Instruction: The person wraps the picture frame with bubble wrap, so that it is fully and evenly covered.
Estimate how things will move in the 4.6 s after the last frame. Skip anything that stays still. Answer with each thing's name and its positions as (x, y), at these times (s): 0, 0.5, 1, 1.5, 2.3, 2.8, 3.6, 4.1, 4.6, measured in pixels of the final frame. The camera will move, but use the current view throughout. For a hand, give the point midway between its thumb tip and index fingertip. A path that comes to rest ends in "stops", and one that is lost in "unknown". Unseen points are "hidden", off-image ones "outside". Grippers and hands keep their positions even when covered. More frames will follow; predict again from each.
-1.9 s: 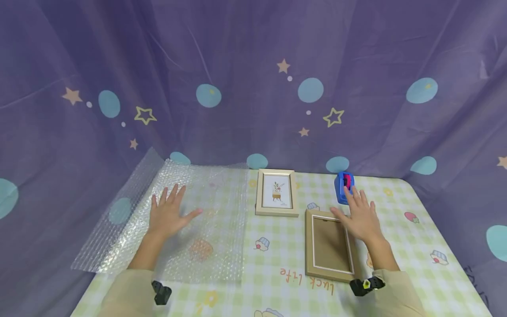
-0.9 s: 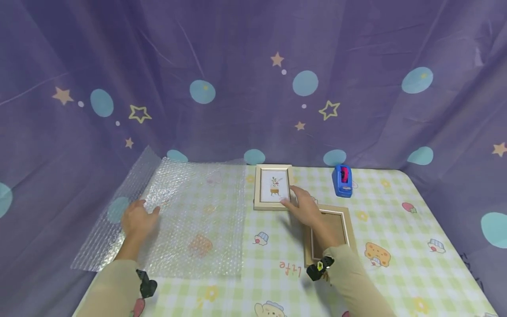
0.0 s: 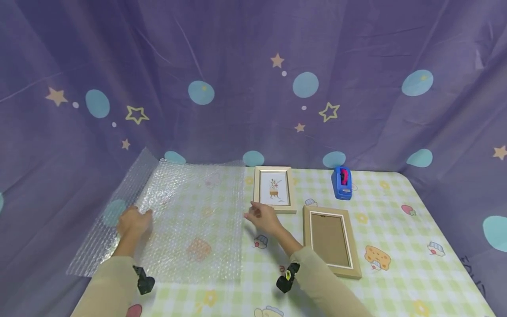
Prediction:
left hand: (136, 211) (136, 212) (133, 206) (138, 197) (145, 190) (149, 187) (149, 190) (155, 187) (193, 194)
right hand: (241, 209) (237, 215) (238, 217) (238, 224) (236, 233) (235, 232) (236, 230) (246, 226) (273, 215)

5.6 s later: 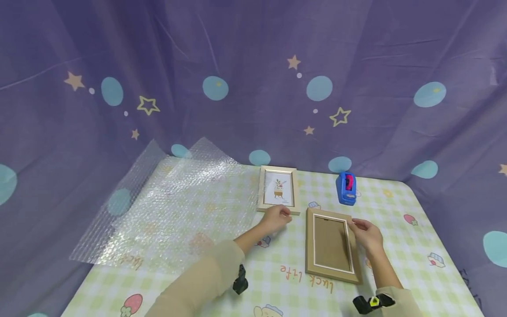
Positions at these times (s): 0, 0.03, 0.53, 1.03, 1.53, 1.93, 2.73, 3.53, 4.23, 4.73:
wooden picture frame with brown center: (332, 244) (332, 244) (332, 245) (331, 239) (331, 230) (332, 226) (308, 215) (280, 208) (258, 204) (238, 202)
left hand: (285, 217) (287, 218) (302, 233) (304, 229) (306, 217) (304, 214) (282, 205) (252, 201) (229, 200) (209, 200)
right hand: (345, 221) (346, 222) (348, 237) (348, 238) (346, 230) (348, 225) (326, 215) (296, 206) (275, 203) (256, 202)

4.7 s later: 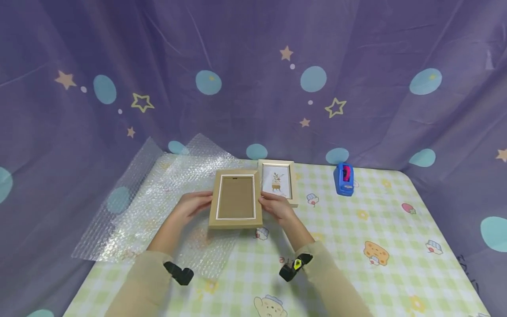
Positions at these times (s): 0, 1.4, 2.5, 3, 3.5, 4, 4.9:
wooden picture frame with brown center: (236, 197) (208, 196) stops
left hand: (207, 196) (180, 200) stops
right hand: (254, 196) (224, 199) stops

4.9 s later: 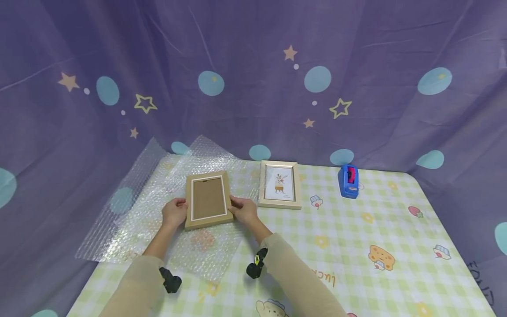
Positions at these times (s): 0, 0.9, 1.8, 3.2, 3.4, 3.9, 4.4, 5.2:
wooden picture frame with brown center: (208, 198) (208, 200) (214, 204) stops
left hand: (180, 203) (181, 205) (186, 208) (180, 257) (180, 258) (178, 247) (181, 239) (182, 229)
right hand: (224, 202) (224, 205) (230, 210) (240, 242) (239, 242) (237, 237) (239, 229) (238, 221)

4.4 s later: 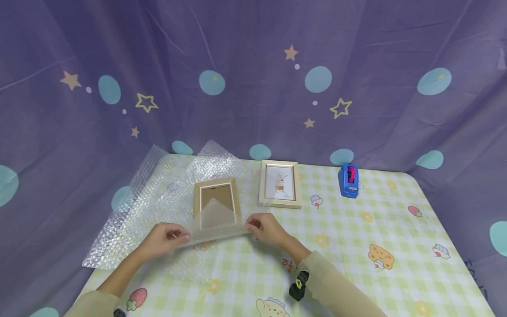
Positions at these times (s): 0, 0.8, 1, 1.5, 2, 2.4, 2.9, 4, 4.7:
left hand: (183, 238) (184, 228) (185, 228) (185, 229) (185, 229) (184, 228) (184, 228) (183, 225) (182, 175)
right hand: (240, 228) (239, 220) (239, 220) (224, 216) stops

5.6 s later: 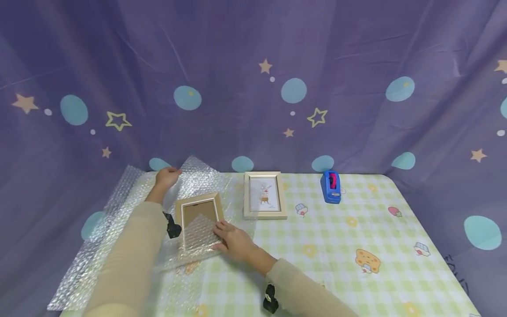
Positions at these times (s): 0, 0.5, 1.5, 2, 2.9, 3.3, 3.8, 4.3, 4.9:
clear bubble wrap sheet: (198, 224) (198, 224) (199, 224) (198, 224) (198, 228) (198, 226) (198, 226) (205, 227) (207, 229)
left hand: (172, 170) (175, 169) (192, 161) (192, 168) (194, 226) (196, 232) (200, 239) (204, 243) (207, 246)
right hand: (207, 237) (207, 237) (207, 238) (207, 238) (206, 238) (206, 237) (206, 237) (211, 240) (257, 203)

